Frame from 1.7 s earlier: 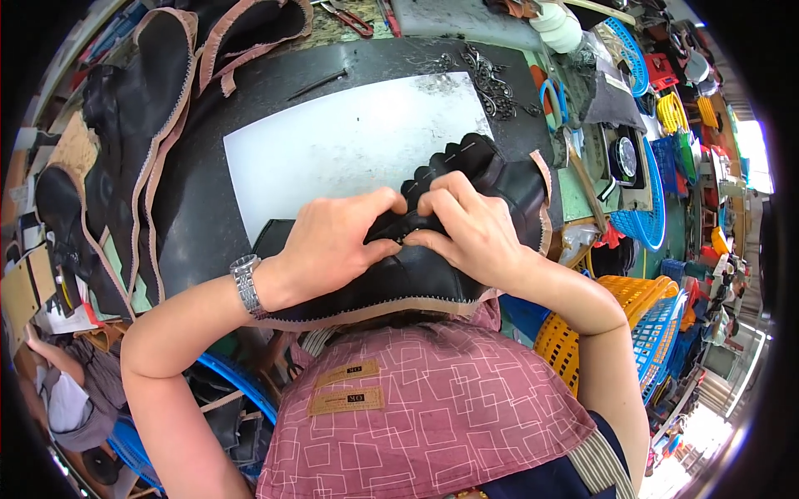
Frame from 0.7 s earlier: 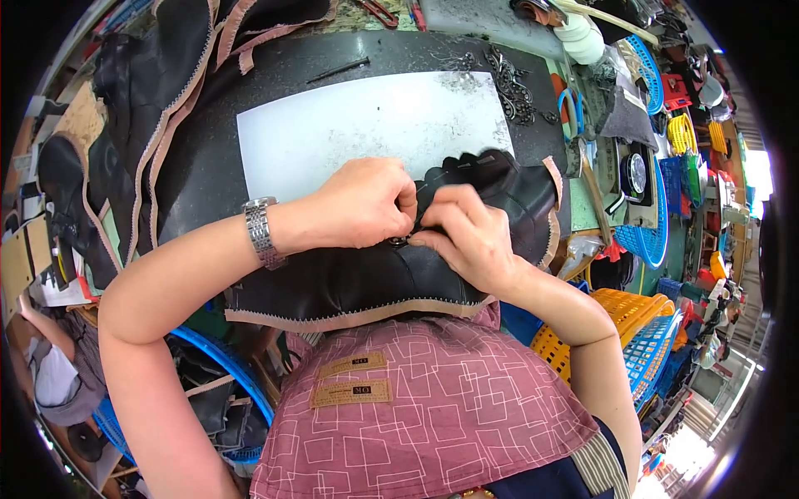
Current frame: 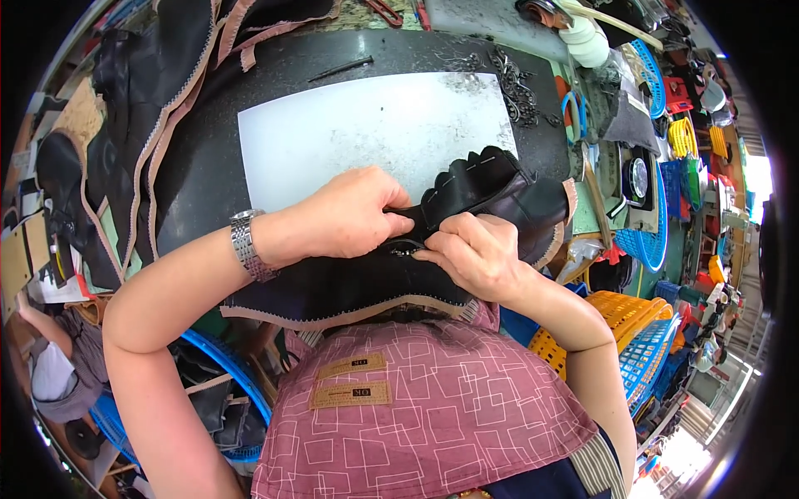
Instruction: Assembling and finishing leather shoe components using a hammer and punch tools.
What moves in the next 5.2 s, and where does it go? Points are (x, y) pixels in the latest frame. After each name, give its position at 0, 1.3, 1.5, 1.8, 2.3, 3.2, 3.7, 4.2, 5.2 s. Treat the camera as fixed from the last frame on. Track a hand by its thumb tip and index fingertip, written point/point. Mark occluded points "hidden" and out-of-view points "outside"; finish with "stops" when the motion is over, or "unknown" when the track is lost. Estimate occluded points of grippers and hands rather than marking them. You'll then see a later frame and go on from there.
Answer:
black leather shoe upper with tan trim: (402, 264) (429, 266) (521, 243) (393, 197) (364, 189) (359, 184) (365, 188) (350, 182) (343, 179)
cobbler's hammer with wooden handle: (591, 187) (591, 187) (589, 182) (587, 176) (489, 261) (485, 279) (439, 140) (432, 208) (448, 270)
left hand: (405, 229)/(396, 226) (396, 256)/(392, 257) (407, 205)/(415, 196) (360, 225)/(385, 213) (349, 256)/(377, 231) (348, 253)/(382, 223) (356, 244)/(370, 224) (366, 246)/(364, 235) (348, 250)/(360, 231)
right hand: (424, 254)/(436, 242) (435, 254)/(446, 250) (676, 222)/(680, 205) (587, 181)/(591, 160) (474, 276)/(473, 249) (479, 273)/(485, 256) (413, 150)/(462, 178) (411, 242)/(449, 220) (446, 257)/(462, 253)

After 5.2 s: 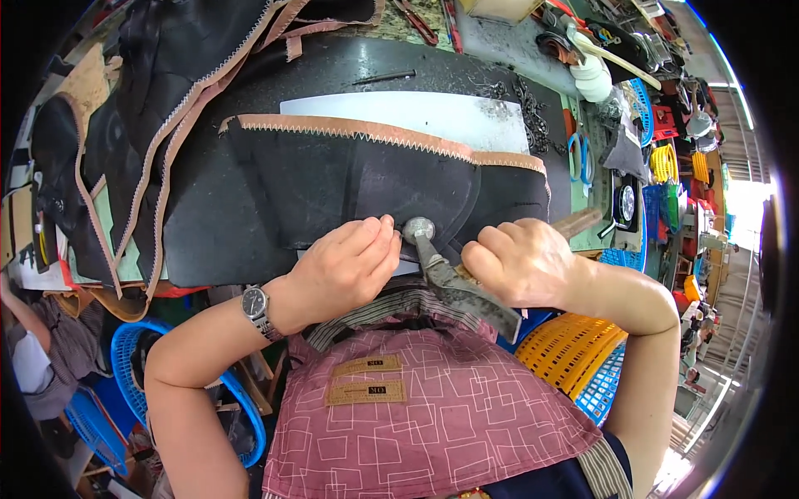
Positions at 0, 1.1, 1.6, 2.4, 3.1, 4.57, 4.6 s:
black leather shoe upper with tan trim: (390, 185) (400, 197) (67, 178) (61, 136) stops
black leather shoe upper with tan trim: (172, 69) (172, 69) (172, 69) (412, 209) (374, 198) (424, 201) (424, 201)
cobbler's hammer with wooden handle: (474, 277) (591, 184) (578, 210) (577, 206) (480, 202) (505, 199) (507, 197)
left hand: (377, 255)/(393, 237) (406, 232)/(410, 221) (45, 182)/(25, 168) (415, 294)/(425, 266) (399, 269)/(415, 230) (397, 214)/(410, 184) (395, 186)/(405, 167)
right hand: (474, 265)/(493, 262) (570, 183)/(566, 171) (578, 219)/(587, 203) (578, 201)/(592, 193) (471, 196)/(473, 185) (498, 219)/(493, 197) (498, 217)/(492, 196)

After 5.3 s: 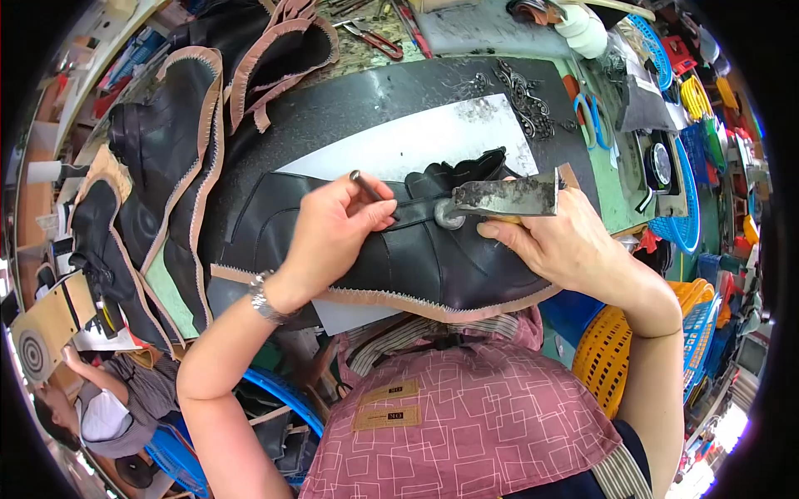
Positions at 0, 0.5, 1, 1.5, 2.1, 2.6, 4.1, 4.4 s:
cobbler's hammer with wooden handle: (504, 202) (507, 203) (507, 222) (502, 222) (496, 208) (563, 226) (474, 219) (498, 192)
thin metal hole punch: (371, 191) (377, 186) (373, 182) (381, 188) (364, 189) (397, 201) (338, 191) (346, 195)
left hand: (389, 201)/(387, 196) (396, 191)/(389, 192) (389, 186)/(384, 190) (397, 192)/(392, 195) (378, 187)/(377, 192) (400, 207)/(391, 203) (346, 186)/(346, 194) (355, 197)/(352, 198)
right hand: (490, 229)/(489, 209) (492, 230)/(487, 211) (494, 249)/(490, 229) (491, 243)/(491, 223) (483, 233)/(476, 214) (515, 268)/(510, 227) (465, 245)/(458, 220) (477, 241)/(468, 210)

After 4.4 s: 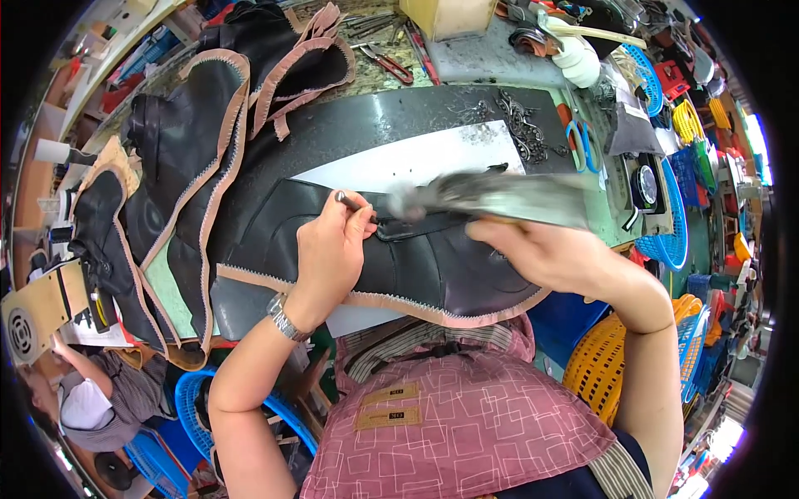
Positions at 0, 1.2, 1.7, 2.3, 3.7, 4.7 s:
black leather shoe upper with tan trim: (393, 256) (393, 256) (393, 256) (393, 256) (405, 277) (420, 306)
cobbler's hammer with wooden handle: (499, 202) (604, 203) stops
thin metal hole punch: (355, 206) (350, 134) stops
small metal chain buckle: hidden hidden (559, 158) (515, 245) (419, 284) (434, 291)
left hand: (366, 207)/(362, 208) (380, 150)/(379, 140) (549, 172)/(543, 149) (499, 239)/(493, 240) (395, 271)/(380, 254) (415, 298)/(411, 290)
right hand: (480, 245)/(472, 218) (533, 161)/(537, 157) (588, 145)/(570, 145) (502, 254)/(526, 227) (432, 282)/(432, 275) (446, 293)/(448, 287)

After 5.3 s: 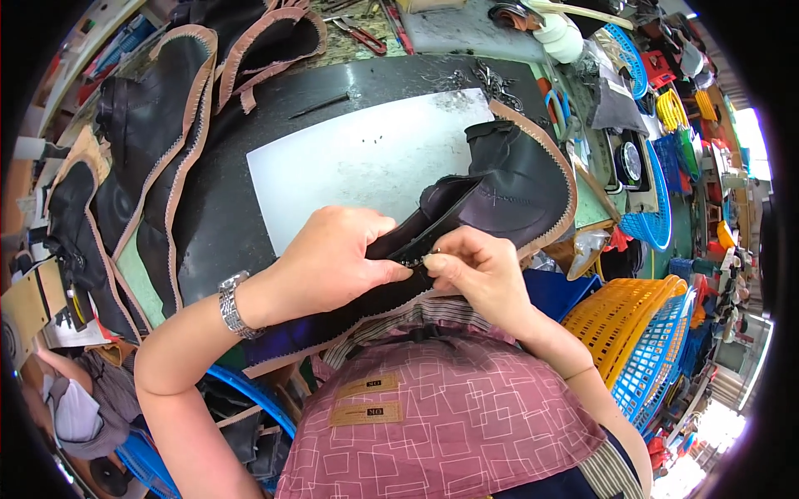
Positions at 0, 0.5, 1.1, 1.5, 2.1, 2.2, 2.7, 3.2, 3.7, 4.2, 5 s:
black leather shoe upper with tan trim: (418, 256) (415, 259) (398, 220) (398, 220) (398, 220) (398, 220) (398, 220) (398, 220) (388, 250) (386, 267) (412, 259)
small metal chain buckle: (416, 262) (411, 264) (412, 250) (406, 277) (407, 280) (406, 278) (401, 275) (399, 264) (401, 227) (406, 256) (416, 249)
left hand: (402, 274)/(374, 252) (400, 277)/(382, 252) (374, 249)/(377, 220) (391, 291)/(398, 277) (397, 292)/(397, 277) (399, 291)/(396, 274) (390, 273)/(390, 272) (376, 243)/(373, 230) (365, 239)/(359, 220) (378, 258)/(377, 241) (394, 264)/(387, 237)
right hand: (428, 257)/(435, 257) (418, 246)/(422, 258) (422, 236)/(429, 248) (412, 265)/(423, 271) (415, 261)/(431, 267) (415, 259)/(429, 267) (412, 279)/(417, 254) (419, 262)/(417, 248) (416, 231)/(412, 224) (417, 252)/(410, 246) (430, 249)/(435, 242)

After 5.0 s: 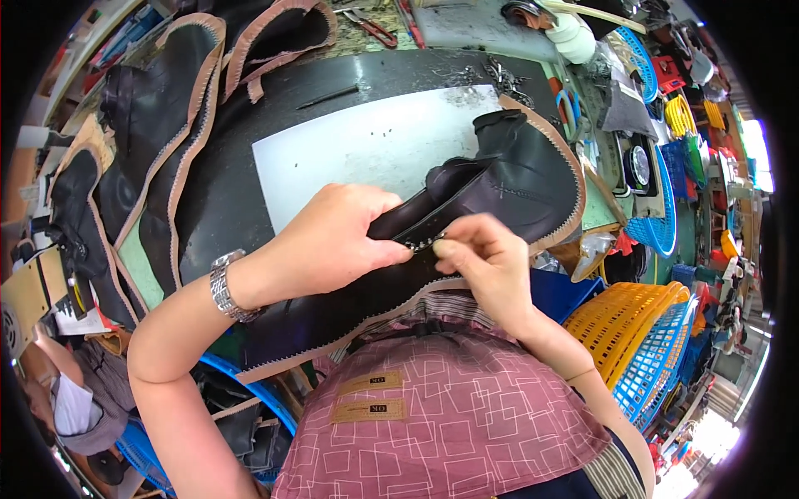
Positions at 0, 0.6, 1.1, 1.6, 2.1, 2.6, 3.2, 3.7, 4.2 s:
black leather shoe upper with tan trim: (418, 256) (426, 249) (432, 246) (425, 240) (417, 267) (421, 262) (418, 267) (408, 269) (405, 266)
small metal chain buckle: (422, 245) (419, 263) (420, 266) (421, 255) (419, 251) (417, 247) (412, 241) (414, 242) (408, 250)
left hand: (400, 259)/(393, 232) (403, 261)/(370, 261) (413, 280)/(392, 267) (418, 265)/(406, 257) (413, 263)/(398, 255) (408, 261)/(386, 255) (403, 261)/(383, 249) (402, 230)/(410, 209) (403, 230)/(401, 227)
right hand: (437, 246)/(442, 238) (430, 259)/(421, 257) (426, 258)/(421, 260) (426, 250)/(423, 249) (435, 250)/(431, 234) (428, 245)/(429, 219) (435, 247)/(432, 220) (430, 245)/(430, 232) (427, 251)/(424, 232)

